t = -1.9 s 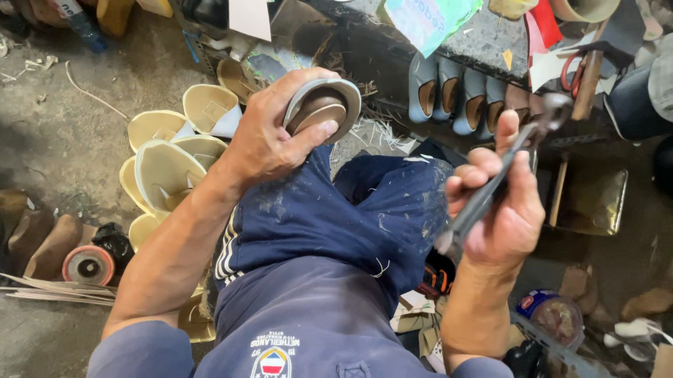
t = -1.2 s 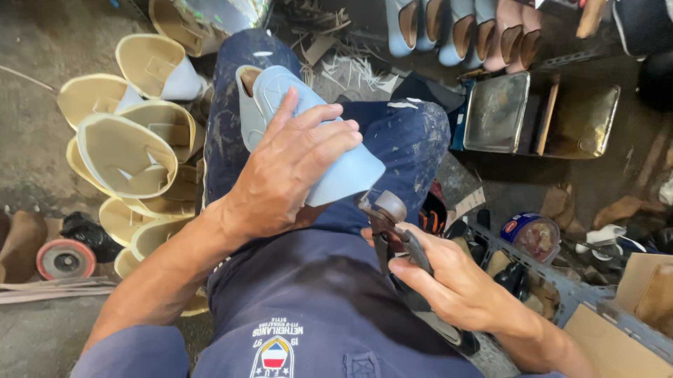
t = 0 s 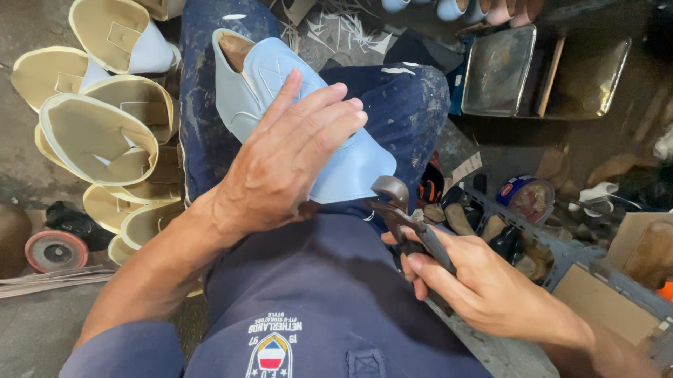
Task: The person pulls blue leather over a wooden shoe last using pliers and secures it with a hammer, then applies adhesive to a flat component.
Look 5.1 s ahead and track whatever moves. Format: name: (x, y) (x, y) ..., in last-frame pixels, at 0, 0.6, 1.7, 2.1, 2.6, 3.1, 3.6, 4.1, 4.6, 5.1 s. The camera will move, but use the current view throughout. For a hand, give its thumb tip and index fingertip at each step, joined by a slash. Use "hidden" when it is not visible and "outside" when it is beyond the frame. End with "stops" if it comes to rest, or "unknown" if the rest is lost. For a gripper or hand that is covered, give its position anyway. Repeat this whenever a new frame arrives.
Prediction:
light blue leather shoe upper on wooden last: (300, 121) (258, 61) (173, 157) (203, 177) (261, 92) (304, 136) (307, 138) (325, 150) (283, 76) (274, 98)
dark metal pliers: (410, 226) (352, 145) (406, 152) (406, 176) (376, 184) (397, 227) (408, 235) (416, 239) (351, 147) (357, 170)
left hand: (344, 178)/(360, 119) (280, 101)/(276, 12) outside outside (293, 125)/(277, 54) (339, 223)/(355, 132) (342, 184)/(369, 143) (359, 216)/(384, 155) (283, 119)/(284, 25) (286, 130)/(285, 55)
right hand: (414, 260)/(388, 234) (345, 178)/(338, 183) (361, 249)/(372, 120) (354, 272)/(378, 144) (369, 210)/(351, 186) (398, 263)/(369, 227) (410, 270)/(385, 240) (426, 276)/(399, 250) (341, 174)/(336, 186) (344, 188)/(337, 198)

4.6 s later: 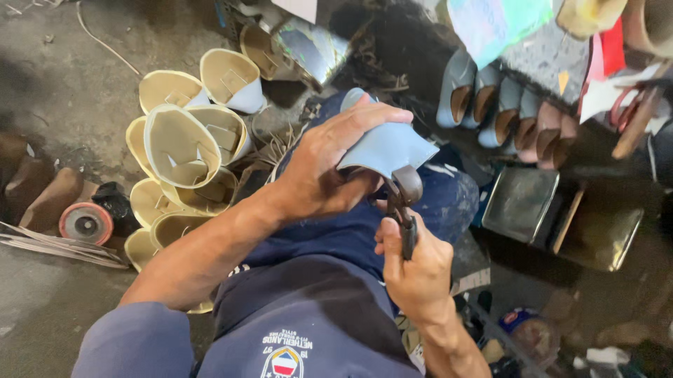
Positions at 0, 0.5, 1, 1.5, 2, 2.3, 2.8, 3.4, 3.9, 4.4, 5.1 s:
light blue leather shoe upper on wooden last: (384, 145) (374, 156) (386, 191) (406, 142) (402, 128) (393, 148) (405, 120) (395, 108) (399, 123) (381, 145) (382, 162)
dark metal pliers: (405, 208) (403, 228) (436, 297) (428, 218) (418, 218) (413, 252) (428, 199) (410, 176) (403, 205) (401, 229) (400, 240)
left hand: (368, 171)/(401, 117) (370, 179)/(396, 133) (388, 238)/(427, 207) (403, 170)/(429, 122) (398, 163)/(420, 104) (387, 189)/(418, 146) (400, 144)/(423, 91) (380, 138)/(411, 75) (394, 150)/(410, 99) (401, 177)/(399, 122) (404, 198)/(407, 151)
right hand: (393, 225)/(382, 235) (389, 238)/(378, 246) (429, 323)/(411, 301) (417, 241)/(405, 218) (402, 215)/(397, 219) (400, 246)/(405, 258) (415, 219)/(400, 220) (398, 186)/(392, 198) (395, 216)/(392, 237) (387, 232)/(380, 243) (388, 247)/(381, 239)

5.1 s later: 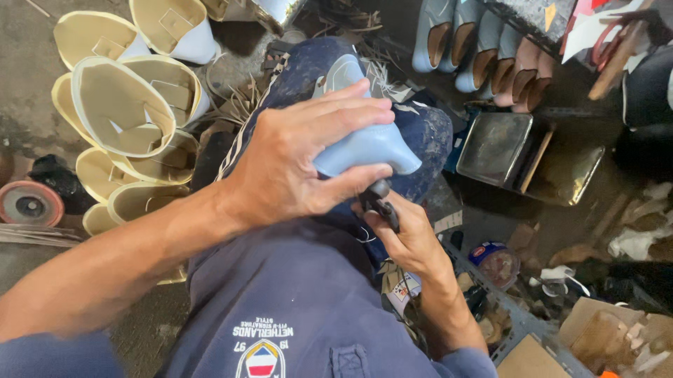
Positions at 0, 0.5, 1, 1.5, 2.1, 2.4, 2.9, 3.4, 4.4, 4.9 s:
light blue leather shoe upper on wooden last: (360, 131) (344, 165) (363, 152) (364, 145) (379, 135) (377, 134) (373, 135) (369, 141) (374, 137) (374, 134)
dark metal pliers: (381, 205) (380, 214) (379, 222) (378, 229) stops
hammer with wooden handle: (618, 58) (617, 50) (615, 43) (614, 36) (474, 146) (427, 161) (426, 159) (379, 216) (373, 218) (373, 218)
left hand: (386, 171)/(388, 116) (335, 236)/(359, 221) (381, 238)/(383, 220) (398, 97)/(386, 66) (401, 103)/(405, 68) (397, 101)/(407, 65) (391, 97)/(400, 68) (397, 98)/(400, 71) (395, 99)/(398, 67) (390, 102)/(400, 62)
right hand: (370, 213)/(361, 205) (409, 219)/(419, 194) (417, 202)/(427, 180) (614, 41)/(624, 36) (445, 126)/(457, 141) (423, 140)/(427, 140) (421, 131)/(423, 133) (421, 169)/(425, 185) outside (414, 100)/(409, 108)

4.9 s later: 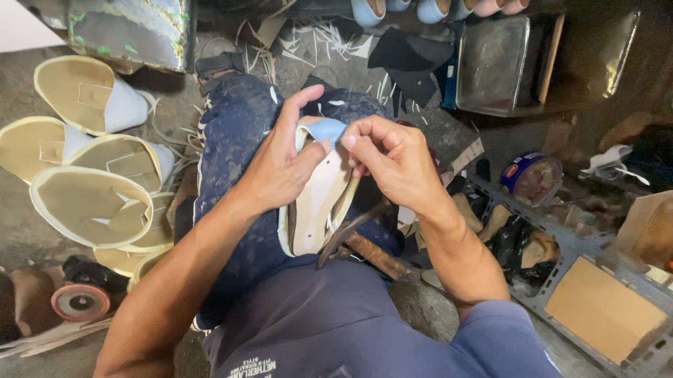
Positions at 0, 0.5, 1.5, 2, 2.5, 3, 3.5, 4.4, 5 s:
light blue leather shoe upper on wooden last: (319, 189) (311, 188) (320, 193) (321, 187) (319, 190) (294, 197) (287, 233) (273, 225) (285, 239)
dark metal pliers: (370, 262) (370, 262) (370, 262) (370, 262) (370, 262) (370, 262) (370, 262) (379, 244) (383, 250)
hammer with wooden handle: (363, 247) (363, 247) (437, 193) (439, 183) (382, 165) (436, 84) outside outside hidden
left hand: (322, 146)/(317, 89) (321, 143)/(317, 86) (318, 145)/(320, 93) (313, 147)/(319, 92) (314, 144)/(316, 92) (240, 228)/(269, 139) (263, 276)/(315, 191) (237, 283)/(307, 170) (287, 288)/(307, 210)
right hand: (346, 138)/(345, 148) (340, 136)/(341, 144) (417, 210)/(422, 185) (413, 192)/(414, 172) (373, 172)/(367, 185) outside (423, 185)/(418, 181) (374, 247)/(361, 235) (377, 257)/(365, 240)

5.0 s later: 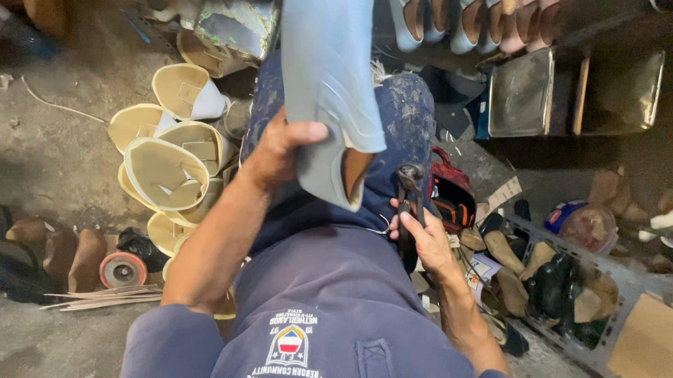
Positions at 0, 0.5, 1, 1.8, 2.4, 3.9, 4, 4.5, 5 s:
light blue leather shoe upper on wooden last: (331, 94) (341, 108) (328, 122) (392, 154) (344, 74) (345, 132) (346, 128) (363, 102) (353, 90)
dark metal pliers: (410, 205) (420, 194) (399, 201) (443, 220) (400, 226) (403, 173) (403, 174) (406, 125) (440, 134)
left hand: (327, 134)/(350, 82) (293, 142)/(236, 75) (346, 161)/(296, 55) (401, 184)/(400, 113) (353, 98)/(290, 23) (372, 132)/(386, 110) (373, 129)/(386, 108) (376, 107)/(381, 84) (376, 76)/(376, 77)
right hand: (403, 214)/(393, 203) (408, 211)/(401, 205) (399, 230)/(388, 220) (439, 259)/(424, 240) (400, 255)/(377, 240) (411, 213)/(410, 201) (415, 215)/(407, 200) (408, 171)/(401, 168) (424, 180)/(413, 171)

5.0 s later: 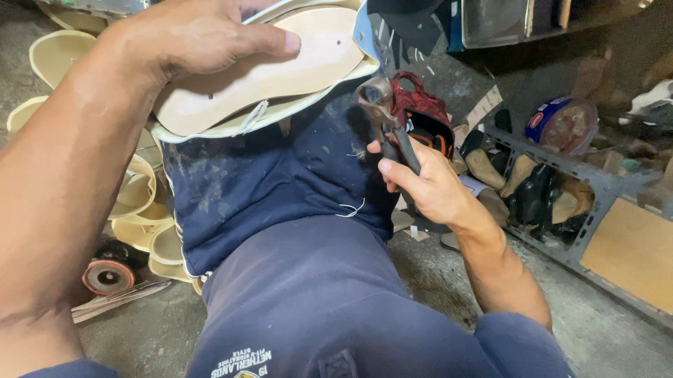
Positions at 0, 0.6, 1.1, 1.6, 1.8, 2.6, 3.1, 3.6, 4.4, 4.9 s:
light blue leather shoe upper on wooden last: (268, 68) (276, 120) (279, 96) (286, 90) (278, 93) (275, 129) (278, 123) (277, 131) (282, 92) (284, 87)
dark metal pliers: (389, 126) (387, 161) (386, 122) (382, 137) (371, 179) (373, 177) (387, 189) (376, 169) (363, 124) (361, 123)
left hand: (292, 47)/(298, 37) (314, 139)/(322, 97) (318, 123)/(308, 49) (321, 113)/(325, 62) (319, 117)/(320, 64) (320, 124)/(327, 107) (313, 119)/(324, 90) (316, 120)/(326, 101) (317, 118)/(315, 63) (310, 117)/(315, 55)
right hand: (383, 165)/(370, 150) (391, 191)/(388, 154) (386, 155)/(378, 143) (381, 169)/(363, 152) (371, 205)/(354, 189) (373, 205)/(372, 190) (381, 209)/(375, 202) (380, 193)/(378, 163) (368, 154)/(362, 152) (374, 159)/(379, 166)

